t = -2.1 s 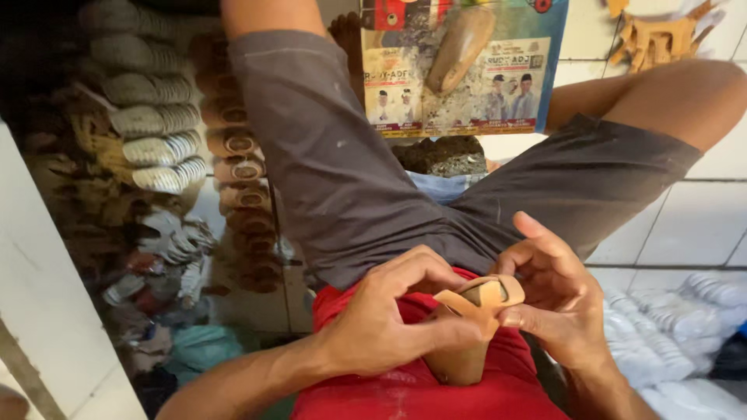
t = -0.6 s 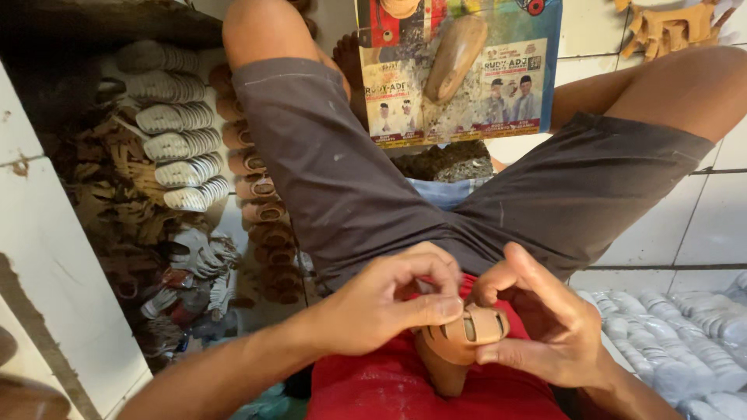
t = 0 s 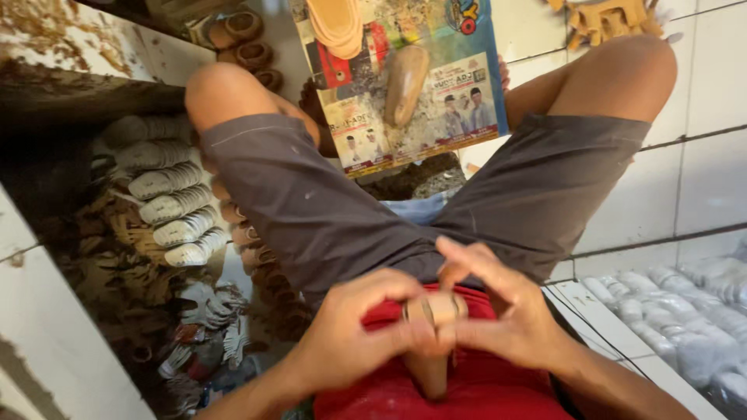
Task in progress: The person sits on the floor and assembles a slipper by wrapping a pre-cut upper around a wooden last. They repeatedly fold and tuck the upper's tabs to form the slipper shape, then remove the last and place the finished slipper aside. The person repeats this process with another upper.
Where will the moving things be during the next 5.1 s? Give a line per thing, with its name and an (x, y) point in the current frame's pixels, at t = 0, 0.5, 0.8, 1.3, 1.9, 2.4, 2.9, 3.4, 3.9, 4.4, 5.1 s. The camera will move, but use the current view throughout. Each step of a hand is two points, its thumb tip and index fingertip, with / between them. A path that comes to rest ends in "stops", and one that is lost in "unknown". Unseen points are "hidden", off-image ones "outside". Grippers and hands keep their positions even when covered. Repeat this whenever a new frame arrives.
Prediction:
tan slipper on wooden last: (432, 333) (476, 152) (554, 98) (532, 83) (411, 97) (426, 66) (427, 57) (436, 54) (442, 49) stops
tan heel strap piece: hidden hidden hidden hidden hidden (547, 190) (547, 188) (646, 163) outside (651, 71) (412, 120)
pinkish tan heel strap piece: hidden hidden hidden hidden hidden (508, 153) (508, 153) (599, 133) (533, 55) (361, 61) (351, 75)
left hand: (422, 328)/(422, 300) (454, 255)/(435, 161) (438, 214)/(450, 185) (427, 173)/(435, 150) (438, 101)/(419, 54) (477, 84)/(461, 22) (477, 82)/(477, 5) (477, 83)/(467, 11) (633, 73)/(640, 94) (390, 46)/(394, 71) (425, 100)/(464, 101)
right hand: (445, 336)/(444, 241) (502, 187)/(486, 138) (599, 115)/(537, 85) (583, 92)/(518, 49) (575, 142)/(593, 119) (569, 158)/(572, 158) (519, 160)/(535, 162) (662, 121)/(638, 128) (636, 169)/(660, 137) (735, 150)/(708, 122) (474, 226)/(470, 195)

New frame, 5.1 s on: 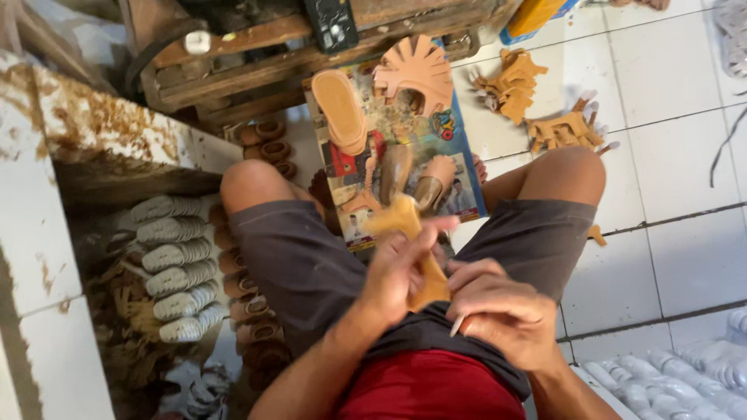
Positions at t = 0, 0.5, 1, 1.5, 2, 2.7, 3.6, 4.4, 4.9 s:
tan slipper on wooden last: (433, 183) (433, 183) (433, 183) (433, 183) (433, 183) (434, 195) (403, 205) (418, 239) (417, 243)
tan heel strap piece: (418, 251) (445, 263) (448, 255) (445, 258) (453, 261) (549, 240) (466, 249) (457, 263) (457, 270)
left hand: (425, 234)/(452, 234) (405, 254)/(417, 235) (431, 273)/(437, 251) (428, 277)/(434, 257) (456, 289)/(455, 280) (460, 191)/(447, 163) (400, 197)/(403, 190) (435, 264)/(426, 224) (438, 274)/(424, 228)
right hand: (466, 328)/(461, 305) (481, 281)/(487, 266) (457, 278)/(478, 247) (453, 280)/(466, 249) (469, 282)/(466, 269) (544, 271)/(551, 262) (473, 272)/(491, 257) (447, 281)/(465, 249) (457, 287)/(468, 257)

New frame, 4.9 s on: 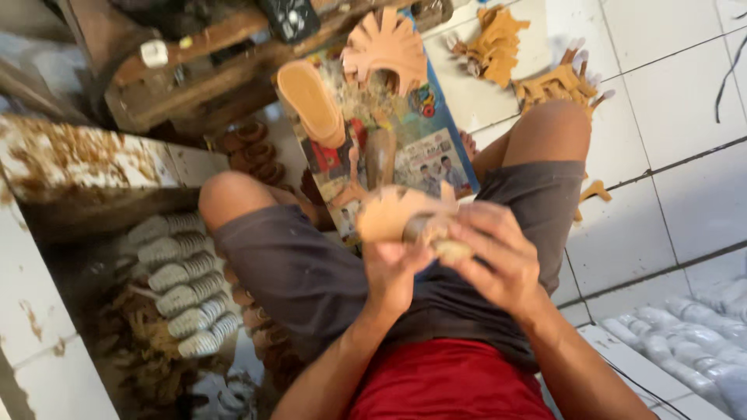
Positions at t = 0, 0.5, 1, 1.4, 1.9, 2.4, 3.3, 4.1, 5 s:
tan slipper on wooden last: (406, 218) (414, 226) (409, 220) (419, 156) (439, 132) (281, 242) (286, 246) (286, 248) (311, 261)
tan heel strap piece: (444, 239) (451, 242) (448, 229) (442, 188) (440, 183) (272, 232) (275, 232) (277, 235) (300, 266)
left hand: (426, 247)/(407, 201) (429, 255)/(412, 209) (419, 234)/(430, 210) (442, 202)/(410, 185) (437, 202)/(413, 183) (289, 246)/(269, 239) (288, 242)/(277, 237) (290, 245)/(279, 241) (310, 288)/(294, 267)
right hand: (449, 257)/(454, 224) (447, 273)/(459, 230) (447, 251)/(456, 214) (469, 187)/(450, 167) (461, 186)/(455, 178) (290, 246)/(273, 236) (285, 240)/(278, 235) (294, 238)/(289, 233) (320, 281)/(308, 234)

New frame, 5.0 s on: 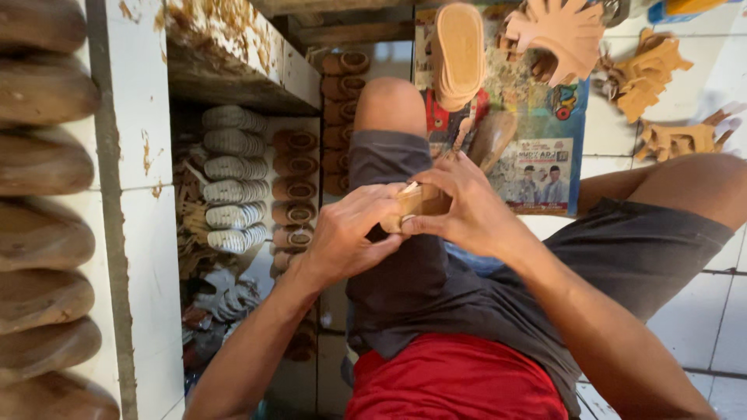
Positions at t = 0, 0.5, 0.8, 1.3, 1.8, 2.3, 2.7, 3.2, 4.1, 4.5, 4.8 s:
tan slipper on wooden last: (414, 208) (428, 214) (427, 214) (451, 196) (467, 173) (486, 192) (476, 200) (423, 191) (418, 199) (440, 206) (443, 177)
tan heel strap piece: (399, 208) (406, 207) (404, 209) (416, 206) (465, 184) (471, 221) (466, 235) (402, 185) (404, 198) (419, 204) (417, 189)
left hand: (401, 233)/(401, 206) (409, 237)/(396, 226) (403, 235)/(394, 224) (409, 229)/(395, 216) (418, 213)/(472, 203) (428, 207)/(484, 212) (426, 213)/(459, 210) (407, 210)/(391, 198) (405, 218)/(396, 200) (412, 218)/(409, 206) (423, 208)/(408, 197)
right hand: (408, 231)/(414, 180) (426, 201)/(418, 177) (417, 192)/(418, 183) (472, 187)/(440, 144) (449, 127)/(437, 140) (475, 151)/(480, 141) (472, 185)/(485, 150) (426, 186)/(413, 146) (431, 202)/(410, 183) (424, 190)/(412, 154) (471, 156)/(490, 106)

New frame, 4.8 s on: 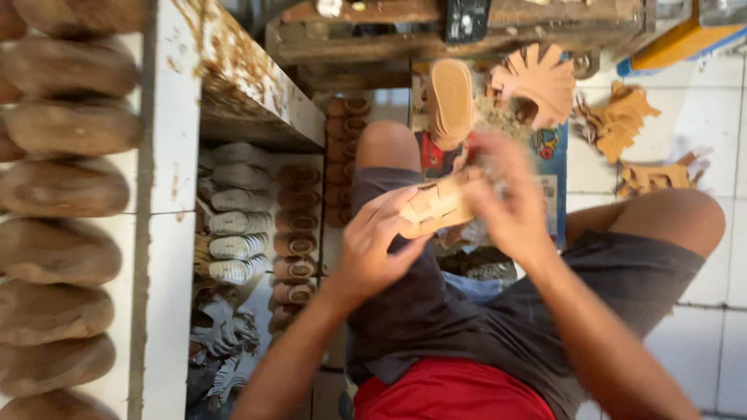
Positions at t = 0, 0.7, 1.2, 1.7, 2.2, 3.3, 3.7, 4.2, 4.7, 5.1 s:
tan slipper on wooden last: (439, 204) (484, 177) (457, 196) (462, 208) (460, 211) (543, 214) (526, 212) (529, 211) (519, 212) (517, 214)
tan heel strap piece: (416, 215) (491, 198) (456, 204) (461, 214) (459, 216) (534, 250) (516, 245) (519, 245) (512, 244) (510, 247)
left hand: (422, 233)/(408, 221) (466, 175)/(441, 125) (431, 159)/(467, 167) (443, 172)/(476, 182) (437, 178)/(475, 192) (500, 230)/(515, 184) (488, 225)/(501, 181) (485, 229)/(501, 182) (486, 242)/(494, 185) (489, 259)/(489, 189)
right hand: (464, 186)/(478, 143) (508, 225)/(534, 169) (511, 236)/(502, 215) (498, 254)/(502, 234) (482, 260)/(502, 227) (506, 283)/(535, 209) (486, 278)/(520, 207) (489, 272)/(513, 207) (482, 270)/(513, 207) (484, 275)/(508, 211)

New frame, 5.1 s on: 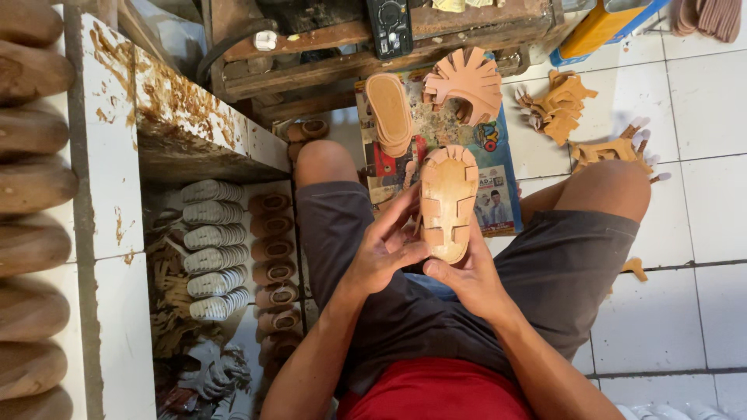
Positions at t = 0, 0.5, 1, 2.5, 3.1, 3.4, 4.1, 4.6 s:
tan slipper on wooden last: (448, 204) (442, 208) (452, 205) (437, 224) (409, 236) (407, 238) (404, 216) (416, 233)
tan heel strap piece: (447, 236) (448, 241) (451, 236) (468, 236) (411, 264) (409, 266) (408, 237) (416, 259)
left hand: (426, 250)/(419, 185) (420, 251)/(416, 187) (432, 248)/(423, 184) (414, 253)/(392, 185) (386, 226)/(405, 190) (383, 228)/(406, 192) (387, 191)/(389, 186) (405, 223)/(400, 201)
right hand: (428, 267)/(445, 203) (419, 270)/(442, 200) (429, 263)/(449, 201) (467, 248)/(473, 216) (445, 284)/(463, 254) (435, 283)/(447, 257) (441, 258)/(435, 238) (442, 263)/(436, 251)

